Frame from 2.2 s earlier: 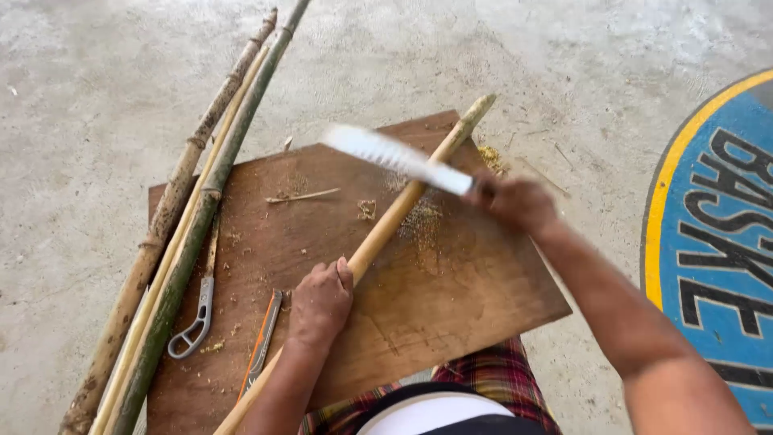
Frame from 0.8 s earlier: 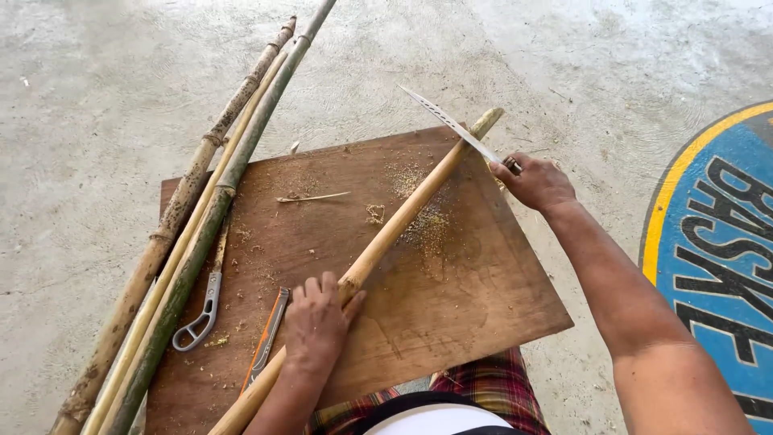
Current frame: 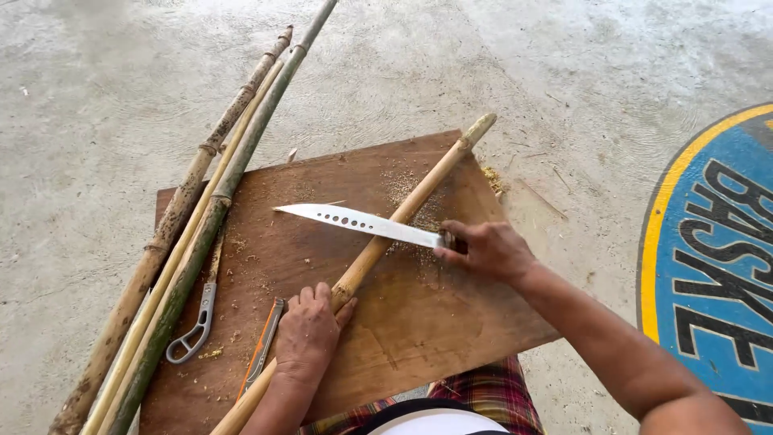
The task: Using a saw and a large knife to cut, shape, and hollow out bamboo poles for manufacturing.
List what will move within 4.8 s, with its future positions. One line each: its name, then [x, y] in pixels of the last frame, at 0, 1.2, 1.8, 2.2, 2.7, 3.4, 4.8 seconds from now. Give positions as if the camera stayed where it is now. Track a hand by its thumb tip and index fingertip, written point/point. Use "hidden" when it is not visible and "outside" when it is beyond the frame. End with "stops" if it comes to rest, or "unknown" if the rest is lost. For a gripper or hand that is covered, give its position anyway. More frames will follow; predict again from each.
large knife with perforated blade: [393, 230] [470, 149] [449, 162] [459, 169] [416, 210] [390, 237] [408, 223]
right hand: [453, 230]/[460, 223] [488, 187]/[499, 185] [466, 206]/[479, 200] [473, 205]/[487, 201] [468, 224]/[472, 211] [446, 252]/[451, 239] [463, 234]/[469, 220]

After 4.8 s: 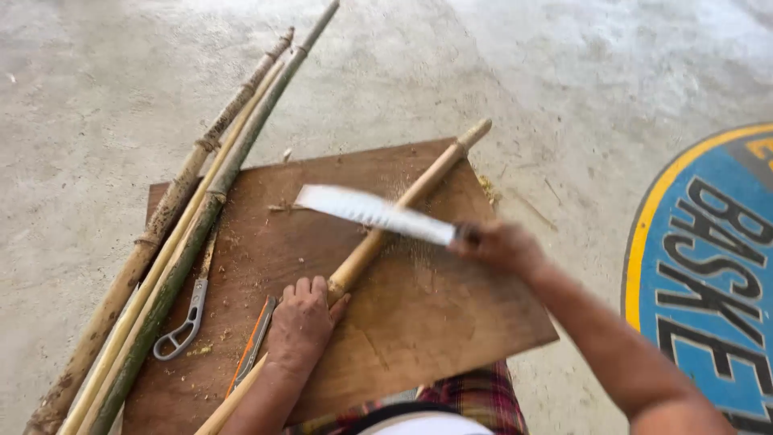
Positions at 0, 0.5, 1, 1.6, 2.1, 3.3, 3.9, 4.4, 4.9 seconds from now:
large knife with perforated blade: [405, 222] [426, 184] [467, 153] [435, 188] [394, 206] [463, 149] [424, 177] [445, 156] [409, 199]
right hand: [460, 235]/[465, 221] [469, 211]/[476, 202] [485, 190]/[493, 181] [480, 203]/[483, 194] [436, 238]/[442, 224] [481, 182]/[491, 180] [464, 211]/[468, 203] [470, 198]/[479, 188] [457, 223]/[462, 209]

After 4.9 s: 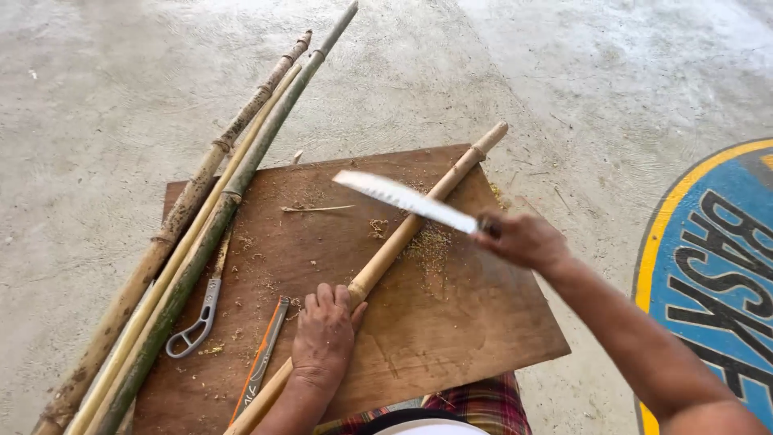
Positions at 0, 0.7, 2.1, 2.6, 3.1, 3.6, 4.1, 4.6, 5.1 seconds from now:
large knife with perforated blade: [429, 209] [447, 200] [475, 177] [431, 231] [486, 160] [523, 212] [466, 239] stops
tan scraped bamboo pole: [329, 321] [332, 324] [329, 316] [330, 323] [329, 311] [309, 279] [173, 223] [134, 261] [165, 280]
small saw with gray handle: [216, 277] [216, 277] [216, 277] [216, 277] [216, 277] [216, 277] [216, 277] [227, 282] [268, 270]
left hand: [366, 306]/[338, 301] [368, 308]/[342, 300] [358, 299]/[342, 282] [359, 300]/[342, 280] [360, 298]/[345, 277] [342, 260]/[323, 255] [221, 193]/[213, 194] [180, 223]/[172, 226] [205, 247]/[188, 245]
right hand: [476, 236]/[481, 221] [489, 223]/[493, 219] [500, 220]/[507, 214] [487, 237]/[494, 225] [506, 207]/[517, 198] [513, 254]/[536, 226] [392, 312]/[383, 288] [238, 358]/[216, 332] [277, 324]/[260, 313]

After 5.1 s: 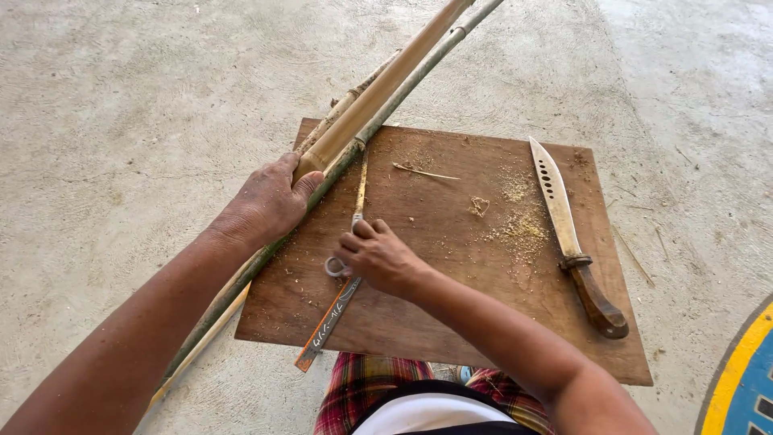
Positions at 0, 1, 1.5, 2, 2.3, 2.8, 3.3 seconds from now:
large knife with perforated blade: [564, 227] [564, 227] [564, 227] [556, 234] [561, 225] [504, 179] [500, 175]
tan scraped bamboo pole: [278, 196] [310, 211] [240, 215] [201, 236] [211, 249] [345, 305] [405, 330]
small saw with gray handle: [359, 214] [533, 284] [549, 265] [625, 272] [632, 245] [578, 166] [544, 217]
left hand: [320, 175]/[301, 170] [343, 217]/[336, 196] [274, 225]/[268, 197] [232, 249]/[235, 218] [245, 265]/[255, 233] [374, 310]/[374, 275] [439, 340]/[435, 300]
right hand: [351, 267]/[338, 252] [517, 342]/[519, 327] [564, 320]/[556, 290] [568, 327]/[599, 303] [606, 306]/[622, 282] [568, 219]/[568, 195] [528, 258]/[529, 240]

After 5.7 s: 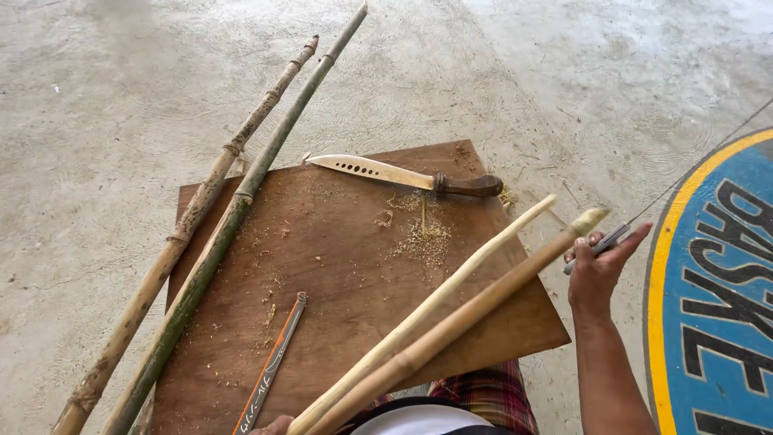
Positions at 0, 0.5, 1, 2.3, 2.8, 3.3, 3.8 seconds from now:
tan scraped bamboo pole: hidden [369, 406] [359, 406] [344, 278] [345, 269] [339, 271] [337, 267]
small saw with gray handle: [640, 214] [602, 218] [566, 206] [480, 209] [474, 205] [454, 205] [438, 201]
thin pale peeled bamboo stick: hidden [369, 379] [358, 384] [332, 264] [347, 252] [344, 245] [322, 250]
right hand: [580, 244]/[642, 224] [574, 234]/[576, 231] [551, 221]/[560, 221] [499, 229]/[496, 214] [481, 224]/[485, 221] [457, 226]/[467, 228] [442, 223]/[453, 228]

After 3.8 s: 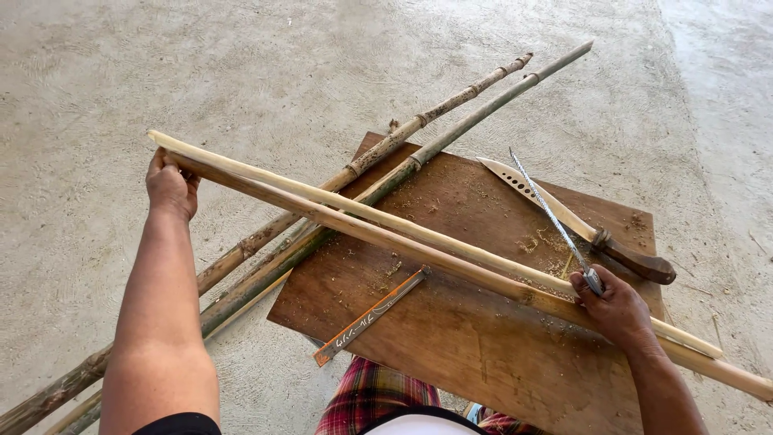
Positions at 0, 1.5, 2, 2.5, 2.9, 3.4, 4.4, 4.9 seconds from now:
tan scraped bamboo pole: [453, 265] [430, 258] [429, 260] [426, 260] [440, 262] stops
small saw with gray handle: [577, 255] [551, 260] [544, 271] [543, 268] [541, 260] [747, 405] outside [717, 376]
thin pale peeled bamboo stick: [444, 243] [415, 234] [422, 239] [421, 242] [435, 244] [446, 247] stops
left hand: [164, 154]/[169, 145] [149, 159]/[161, 154] unknown
right hand: [573, 277]/[578, 287] [567, 284]/[580, 286] [554, 287]/[568, 285] [552, 286]/[569, 290] [552, 278]/[562, 281] outside/[753, 423] outside [713, 401]/[729, 383]

